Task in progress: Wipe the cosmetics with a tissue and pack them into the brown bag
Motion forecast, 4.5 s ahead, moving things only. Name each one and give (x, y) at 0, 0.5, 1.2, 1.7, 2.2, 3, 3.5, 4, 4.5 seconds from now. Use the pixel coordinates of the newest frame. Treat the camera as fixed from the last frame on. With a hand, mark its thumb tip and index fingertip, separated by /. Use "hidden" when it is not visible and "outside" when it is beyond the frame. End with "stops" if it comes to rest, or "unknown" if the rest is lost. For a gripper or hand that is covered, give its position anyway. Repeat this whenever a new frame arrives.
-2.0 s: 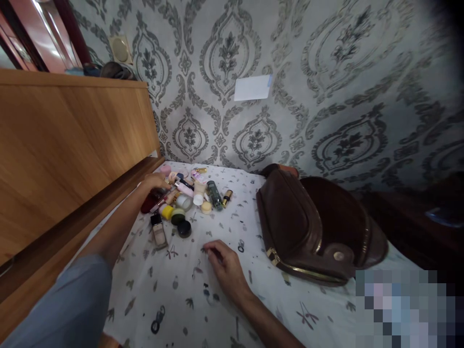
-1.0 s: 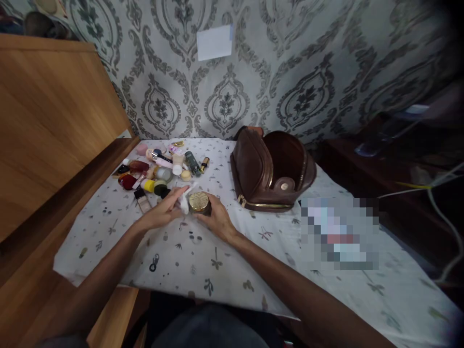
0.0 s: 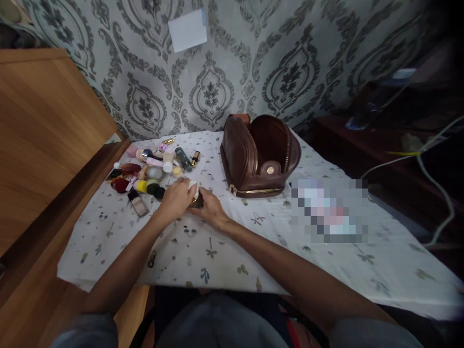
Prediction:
white tissue: (194, 190) (182, 201) (194, 192) (189, 196) (173, 200) (178, 202) (185, 204) (181, 207) (189, 209)
frosted jar with gold lid: (197, 200) (192, 197) (199, 195) (195, 200) (186, 202) (191, 199) (193, 205) (190, 206) (194, 211)
left hand: (195, 184)/(191, 190) (184, 200)/(183, 204) (190, 209)/(197, 190) (190, 197)/(190, 195) (183, 188)/(180, 192) (180, 201)/(180, 190) (190, 210)/(187, 191) (178, 196)/(183, 193) (192, 198)/(198, 202)
right hand: (189, 207)/(191, 193) (188, 208)/(188, 189) (192, 207)/(196, 179) (190, 209)/(190, 177) (187, 212)/(185, 186) (186, 211)/(188, 194) (188, 214)/(186, 202) (185, 221)/(183, 199) (186, 221)/(192, 181)

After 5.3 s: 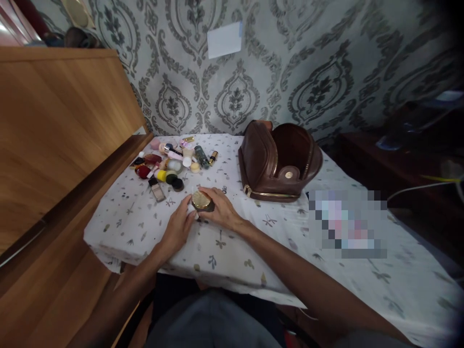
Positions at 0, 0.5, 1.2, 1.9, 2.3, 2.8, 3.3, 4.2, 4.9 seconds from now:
white tissue: (198, 199) (193, 198) hidden hidden (199, 198) (194, 203) (191, 202) (182, 200) (181, 204)
frosted jar with gold lid: (202, 201) (200, 200) (198, 205) (202, 202) (210, 202) (206, 206) (203, 205) (198, 209) (197, 210)
left hand: (194, 211)/(193, 195) (189, 205)/(193, 199) (185, 187)/(181, 202) (193, 192)/(195, 189) (199, 199)/(199, 189) (195, 203)/(199, 191) (190, 203)/(195, 199) (185, 199)/(191, 198) (184, 202)/(189, 201)
right hand: (199, 213)/(197, 189) (198, 209)/(196, 193) (200, 213)/(200, 195) (199, 206)/(203, 197) (202, 205)/(207, 198) (200, 213)/(202, 196) (200, 214)/(203, 197) (198, 219)/(197, 198) (199, 220)/(197, 201)

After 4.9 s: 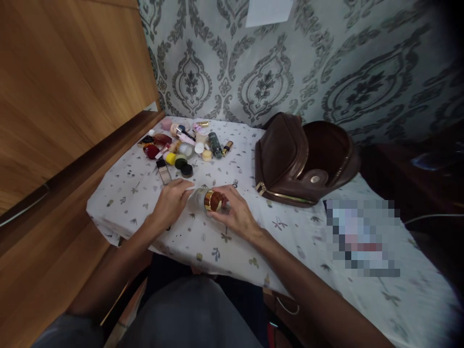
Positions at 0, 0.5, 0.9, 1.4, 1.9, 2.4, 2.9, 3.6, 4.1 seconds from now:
white tissue: (191, 191) (193, 190) (187, 189) (205, 195) (197, 193) (183, 188) (188, 191) (191, 195) (198, 197)
frosted jar with gold lid: (207, 200) (203, 202) (203, 202) (208, 205) (204, 204) (200, 206) (201, 203) (205, 204) (207, 205)
right hand: (208, 211)/(209, 191) (208, 213)/(205, 194) (205, 213)/(207, 190) (210, 211)/(206, 195) (204, 214)/(205, 196) (204, 216)/(202, 197) (207, 212)/(200, 197) (204, 214)/(206, 194) (206, 212)/(204, 196)

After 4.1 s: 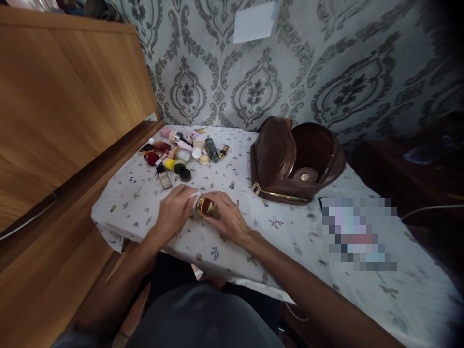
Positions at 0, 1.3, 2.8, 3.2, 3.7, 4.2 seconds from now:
white tissue: (195, 198) (195, 198) (193, 205) (192, 201) (192, 206) (187, 190)
frosted jar with gold lid: (204, 206) (204, 206) (200, 209) (191, 216) (204, 193) (208, 191)
left hand: (192, 194)/(196, 193) (195, 199)/(201, 194) (191, 205)/(197, 200) (198, 196)/(197, 202) (201, 194)/(202, 196) (192, 184)/(190, 186)
right hand: (204, 213)/(200, 197) (201, 217)/(202, 194) (199, 221)/(201, 201) (199, 225)/(193, 207) (205, 208)/(213, 187) (210, 206)/(217, 185)

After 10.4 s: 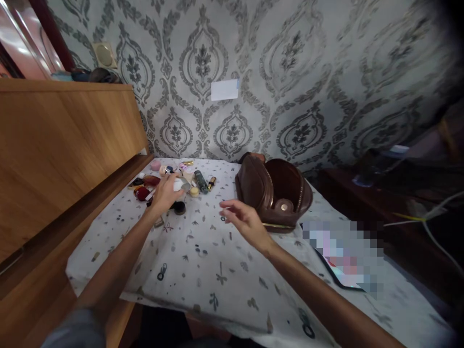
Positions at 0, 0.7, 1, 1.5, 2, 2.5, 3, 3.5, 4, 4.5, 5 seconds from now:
white tissue: (178, 184) (192, 224) (208, 235) (208, 231) (201, 223) (223, 235) (198, 226) (207, 245) (212, 241) (200, 228) (202, 237)
frosted jar with gold lid: (185, 188) (210, 240) (217, 242) (213, 243) (216, 238) (216, 244) (210, 239) (218, 231) (216, 246) (212, 242) (217, 239)
left hand: (182, 191)/(181, 177) (195, 223)/(193, 215) (207, 249)/(209, 223) (206, 237)/(207, 221) (203, 226)/(205, 220) (222, 234)/(221, 235) (206, 226)/(194, 232) (211, 246)/(207, 245) (214, 240)/(210, 239) (207, 228)/(200, 231) (204, 241)/(204, 234)
right hand: (223, 208)/(219, 205) (203, 255)/(206, 230) (206, 252)/(206, 225) (209, 249)/(205, 236) (207, 249)/(214, 222) (203, 251)/(208, 237) (203, 254)/(208, 234) (208, 243)/(215, 226) (207, 251)/(209, 231) stops

